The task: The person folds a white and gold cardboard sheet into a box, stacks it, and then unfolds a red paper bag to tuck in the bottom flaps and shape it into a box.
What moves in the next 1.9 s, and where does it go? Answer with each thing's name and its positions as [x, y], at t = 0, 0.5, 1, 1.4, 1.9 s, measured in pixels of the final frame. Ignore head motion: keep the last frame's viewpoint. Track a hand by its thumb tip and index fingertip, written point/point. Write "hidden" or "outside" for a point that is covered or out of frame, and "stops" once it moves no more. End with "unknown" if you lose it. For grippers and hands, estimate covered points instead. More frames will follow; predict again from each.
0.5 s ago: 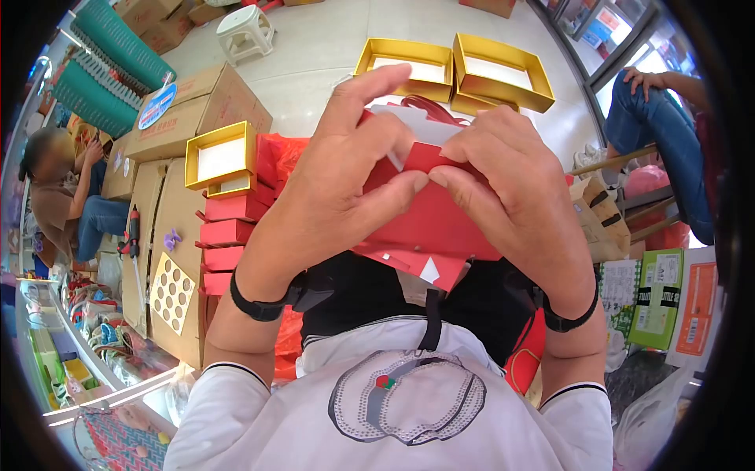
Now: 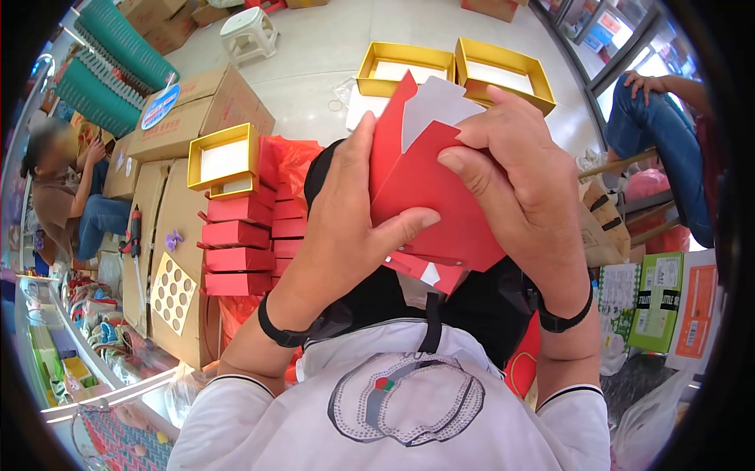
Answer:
red paper gift bag: [427, 188] [371, 153] [393, 134] [432, 156] [436, 140]
left hand: [431, 218]/[371, 118] [318, 164]/[324, 138] [334, 152]/[345, 135] [404, 136]/[377, 84] [385, 104]/[377, 90]
right hand: [447, 160]/[463, 142] [456, 151]/[453, 120] [471, 139]/[476, 105] [529, 113]/[499, 93] [511, 112]/[494, 100]

